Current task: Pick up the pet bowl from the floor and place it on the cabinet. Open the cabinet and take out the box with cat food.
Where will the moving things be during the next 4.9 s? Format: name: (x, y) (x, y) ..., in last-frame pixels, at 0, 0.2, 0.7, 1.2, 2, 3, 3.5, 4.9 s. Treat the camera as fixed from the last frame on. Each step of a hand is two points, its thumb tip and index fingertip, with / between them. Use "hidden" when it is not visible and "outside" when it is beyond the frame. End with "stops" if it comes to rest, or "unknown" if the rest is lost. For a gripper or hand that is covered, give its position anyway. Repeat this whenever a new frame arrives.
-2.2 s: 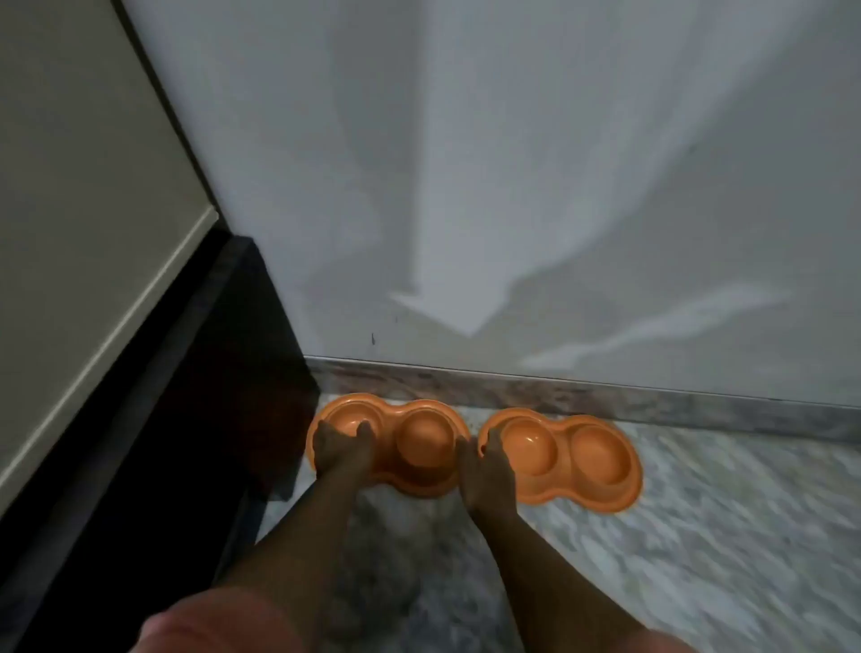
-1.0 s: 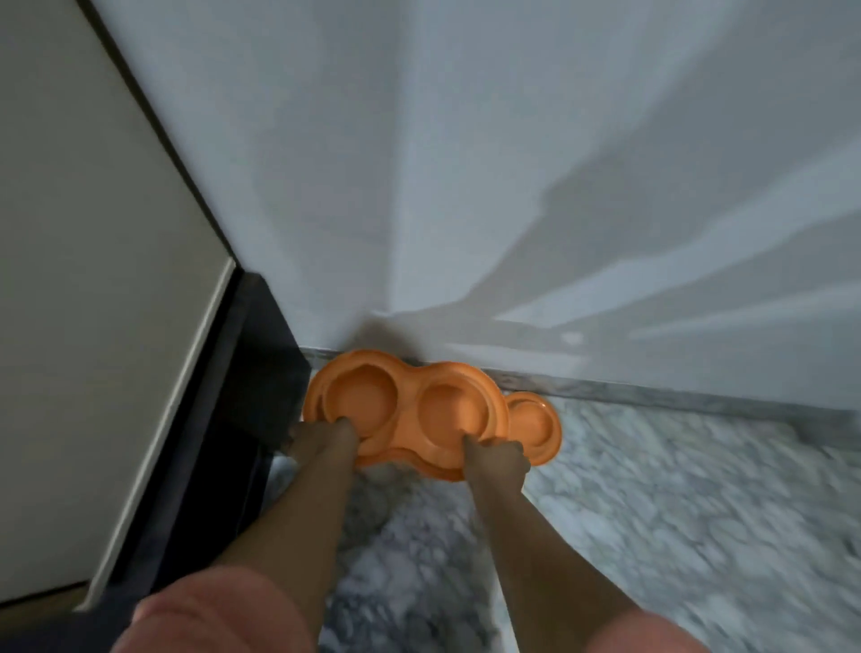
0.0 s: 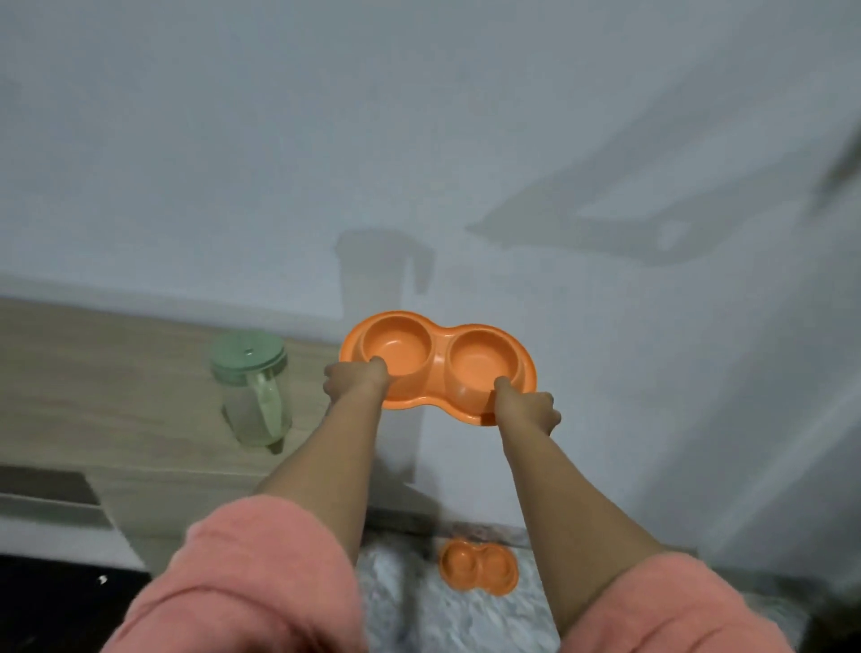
orange double pet bowl: (439, 366) (387, 396) (114, 435) (9, 415) (132, 400) (138, 404) stops
wooden cabinet door: (202, 525) (202, 525) (202, 525) (202, 525) (202, 525) (202, 525) (188, 525) (218, 627)
left hand: (374, 362)/(346, 374) (317, 394)/(291, 403) (22, 442)/(7, 454) outside (80, 404)/(70, 426) outside/(33, 429) outside/(34, 430) outside/(40, 449)
right hand: (501, 381)/(527, 399) (459, 407)/(488, 426) (197, 446)/(259, 464) (77, 418)/(147, 436) (180, 403)/(208, 424) (111, 454)/(134, 459) (33, 514)/(70, 481) (138, 614)/(213, 584)

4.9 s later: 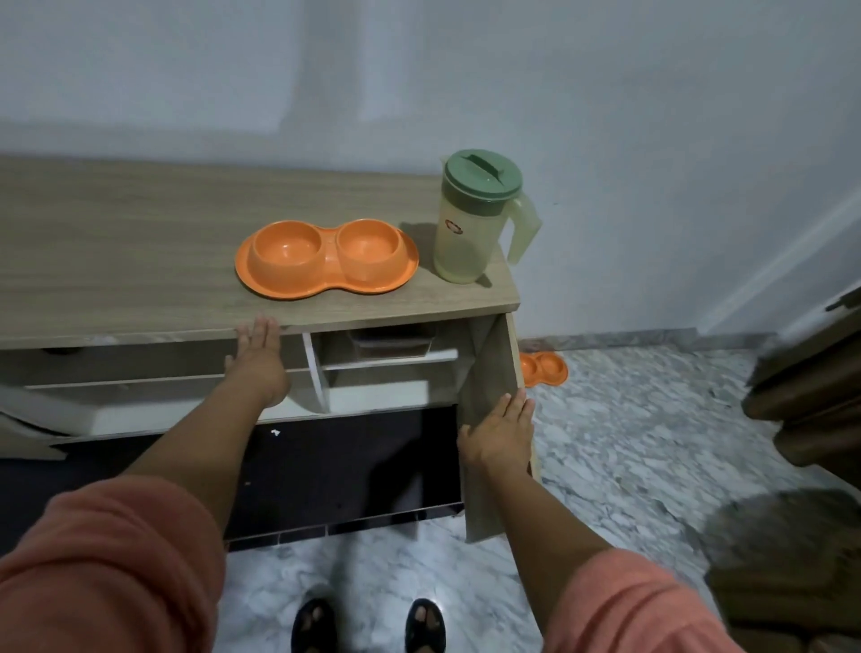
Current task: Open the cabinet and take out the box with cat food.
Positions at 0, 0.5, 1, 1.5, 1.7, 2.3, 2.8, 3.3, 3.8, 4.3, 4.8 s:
wooden cabinet door: (495, 424) (508, 424) (508, 409) stops
clear plastic cat food box: (393, 341) (393, 341) (393, 341) (390, 342) (392, 340) (404, 388) (397, 349) (335, 161) (307, 130) (308, 162) (315, 172)
clear box lid with blue label: (393, 331) (393, 331) (393, 331) (391, 323) (392, 321) (404, 368) (399, 323) (338, 119) (307, 110) (311, 145) (318, 161)
left hand: (262, 381)/(266, 316) (334, 379)/(308, 344) (356, 364)/(335, 350) (358, 346)/(359, 353) (360, 345)/(361, 351) (366, 380)/(363, 380) (331, 344)/(332, 339) (252, 133)/(262, 158) (253, 122)/(270, 147) (269, 156)/(277, 178) (252, 139)/(259, 172)
right hand: (470, 421)/(515, 391) (457, 410)/(481, 373) (414, 361)/(437, 355) (418, 331)/(432, 336) (418, 331)/(429, 335) (435, 378)/(440, 377) (452, 351)/(461, 349) (399, 140)/(415, 161) (347, 127)/(351, 143) (337, 160)/(342, 169) (375, 139)/(369, 166)

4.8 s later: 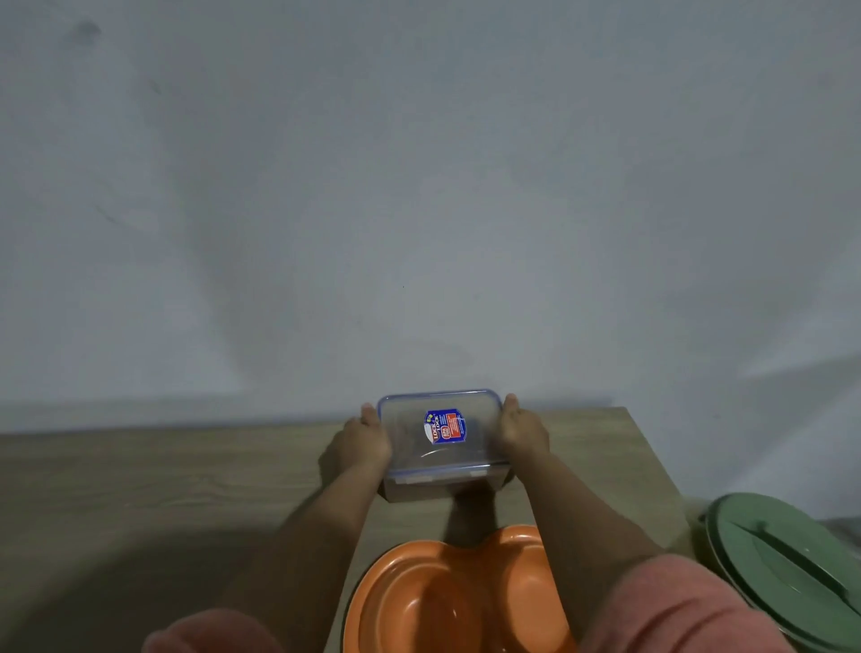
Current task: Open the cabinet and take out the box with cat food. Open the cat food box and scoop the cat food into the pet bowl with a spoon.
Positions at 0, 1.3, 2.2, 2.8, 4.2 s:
clear plastic cat food box: (443, 455) (449, 456) (413, 503) (413, 503) (436, 464)
clear box lid with blue label: (443, 431) (451, 433) (420, 404) (247, 574) (228, 599)
left hand: (359, 406)/(359, 433) (436, 413)/(441, 369) (401, 336)/(377, 333) (183, 561)/(190, 559) (378, 423)/(380, 429)
right hand: (517, 399)/(503, 422) (473, 449)/(471, 467) (469, 408)/(483, 440) (272, 540)/(292, 537) (503, 455)/(520, 465)

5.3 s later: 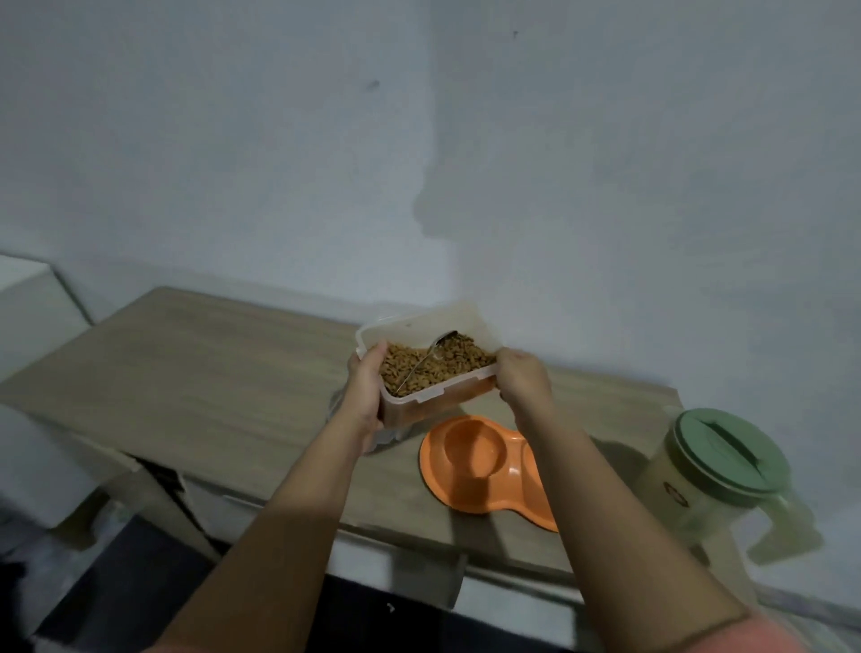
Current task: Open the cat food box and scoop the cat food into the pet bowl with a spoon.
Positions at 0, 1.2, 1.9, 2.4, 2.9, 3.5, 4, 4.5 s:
clear plastic cat food box: (430, 368) (366, 395) (377, 395) (392, 407) (404, 417) (399, 416) (417, 421) (428, 423)
metal spoon: (432, 349) (434, 357) (458, 376) (478, 379) (495, 386) (505, 408) (471, 376) (464, 399)
left hand: (388, 341)/(390, 351) (332, 373)/(328, 368) (343, 377)/(330, 382) unknown
right hand: (505, 354)/(487, 368) (454, 313)/(449, 319) (493, 362)/(476, 367) (515, 366)/(503, 367) (543, 373)/(534, 376) (525, 387)/(516, 393) (508, 355)/(495, 359) (496, 378)/(486, 385)

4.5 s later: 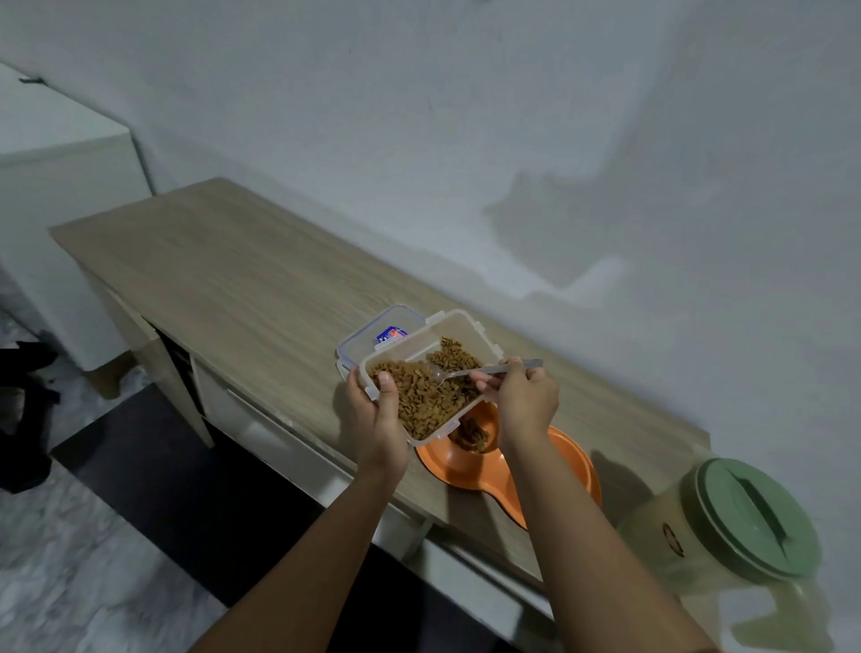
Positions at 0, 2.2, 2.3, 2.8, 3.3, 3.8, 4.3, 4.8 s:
clear plastic cat food box: (429, 378) (427, 379) (428, 379) (427, 380) (406, 377) (399, 379) (399, 375) (402, 362)
metal spoon: (478, 370) (456, 359) (458, 362) (470, 375) (501, 375) (532, 395) (517, 365) (399, 366)
left hand: (391, 369)/(370, 356) (383, 364)/(365, 351) (395, 371)/(370, 353) (383, 370)/(366, 352) (361, 376)/(346, 368) (353, 381)/(331, 379) (354, 382)/(328, 384) (344, 345)/(343, 352)
right hand: (518, 359)/(505, 363) (496, 342)/(481, 350) (504, 347)/(489, 353) (507, 365)/(495, 366) (555, 379)/(544, 379) (589, 402)/(572, 402) (550, 358)/(532, 359) (407, 399)/(386, 367)

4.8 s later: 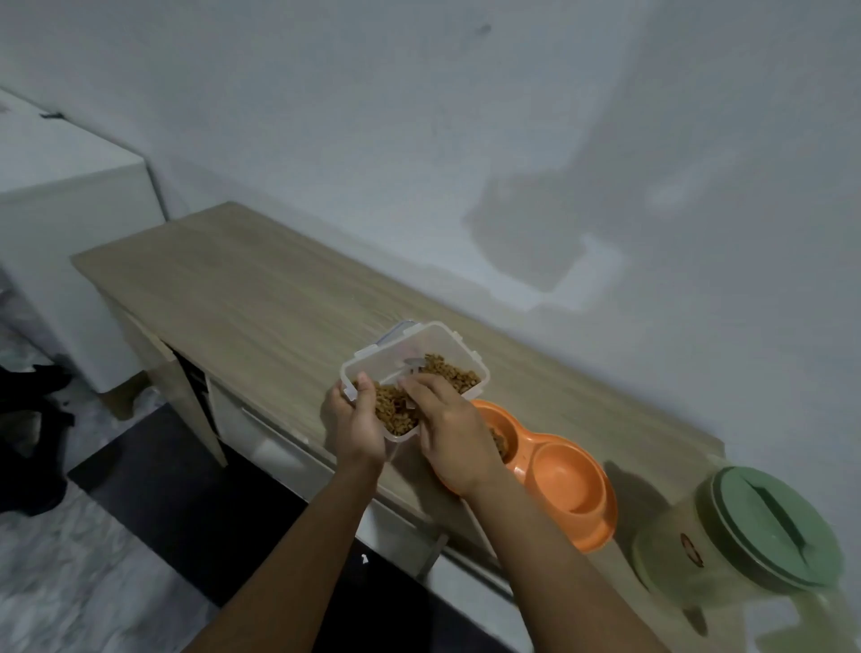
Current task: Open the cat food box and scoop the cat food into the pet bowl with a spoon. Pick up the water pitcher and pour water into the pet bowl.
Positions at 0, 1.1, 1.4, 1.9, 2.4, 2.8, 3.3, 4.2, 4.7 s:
clear plastic cat food box: (414, 377) (537, 374) (550, 373) stops
metal spoon: (412, 381) (552, 366) stops
green lidded water pitcher: (733, 541) (733, 541) (733, 541) (733, 541) (733, 541) (733, 541) (733, 541) (688, 536) (678, 526)
left hand: (358, 363)/(356, 369) (509, 333)/(498, 345) (513, 328)/(506, 329) (522, 326)/(514, 328) (495, 318)/(490, 332) (522, 367)/(518, 360) (532, 531)/(525, 501) (485, 585)/(499, 520) (483, 586)/(499, 520)
right hand: (421, 414)/(399, 383) (606, 403)/(585, 412) (609, 404)/(591, 413) (608, 393)/(589, 402) (652, 384)/(669, 393) (739, 423)/(762, 411) (826, 624)/outside (722, 501)/(741, 485) (671, 474)/(690, 449)

